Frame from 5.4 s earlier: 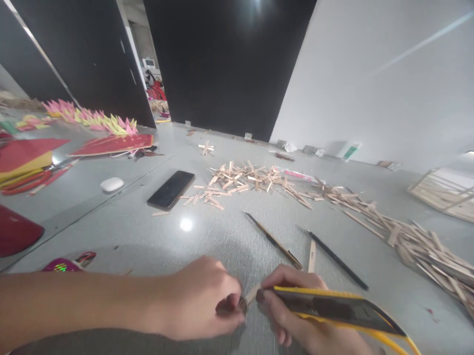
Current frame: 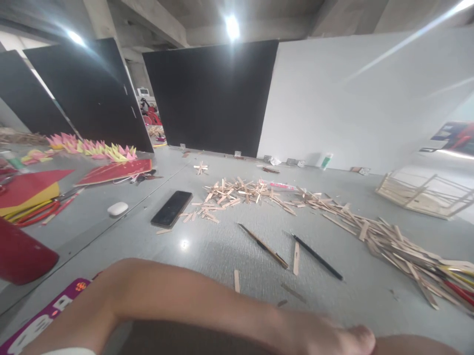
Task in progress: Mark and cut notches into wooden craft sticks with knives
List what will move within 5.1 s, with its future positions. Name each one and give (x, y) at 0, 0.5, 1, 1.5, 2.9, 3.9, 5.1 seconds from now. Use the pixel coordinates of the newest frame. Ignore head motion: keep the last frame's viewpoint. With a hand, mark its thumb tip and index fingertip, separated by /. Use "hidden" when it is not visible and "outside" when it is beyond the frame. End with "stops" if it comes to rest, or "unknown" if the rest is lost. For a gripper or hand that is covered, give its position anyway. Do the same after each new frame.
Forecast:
marked wooden craft stick: (237, 282) (237, 282) (240, 300) (243, 314) (247, 314) (247, 308) (249, 309)
yellow utility knife: hidden hidden (262, 340) (293, 290) (300, 297) (299, 301) (298, 291)

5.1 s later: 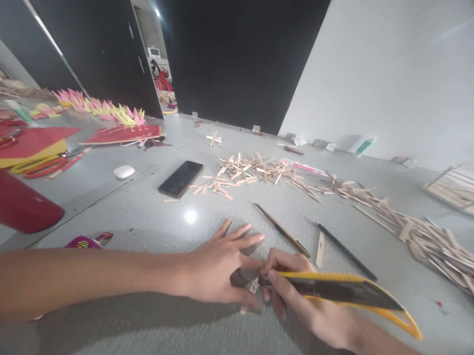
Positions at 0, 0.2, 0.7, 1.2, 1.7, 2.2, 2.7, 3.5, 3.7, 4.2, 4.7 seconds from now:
yellow utility knife: (337, 292) (332, 277) (335, 283) (335, 289) (333, 285) (334, 286) (334, 289) (336, 294) (336, 293) (336, 290) (332, 289)
left hand: (266, 321)/(274, 277) (268, 324)/(276, 273) (266, 321)/(271, 278) (266, 331)/(274, 275) (266, 331)/(276, 273) (267, 331)/(273, 275) (268, 324)/(268, 277) (267, 324)/(269, 280) (267, 327)/(270, 278) stops
right hand: (264, 269)/(272, 295) (259, 274)/(271, 284) (258, 270)/(275, 289) (258, 272)/(274, 288) (258, 272)/(274, 288) (259, 269)/(275, 286) (258, 269)/(273, 288) (259, 268)/(274, 295) (260, 268)/(276, 295) (258, 269)/(275, 290) (257, 269)/(275, 291)

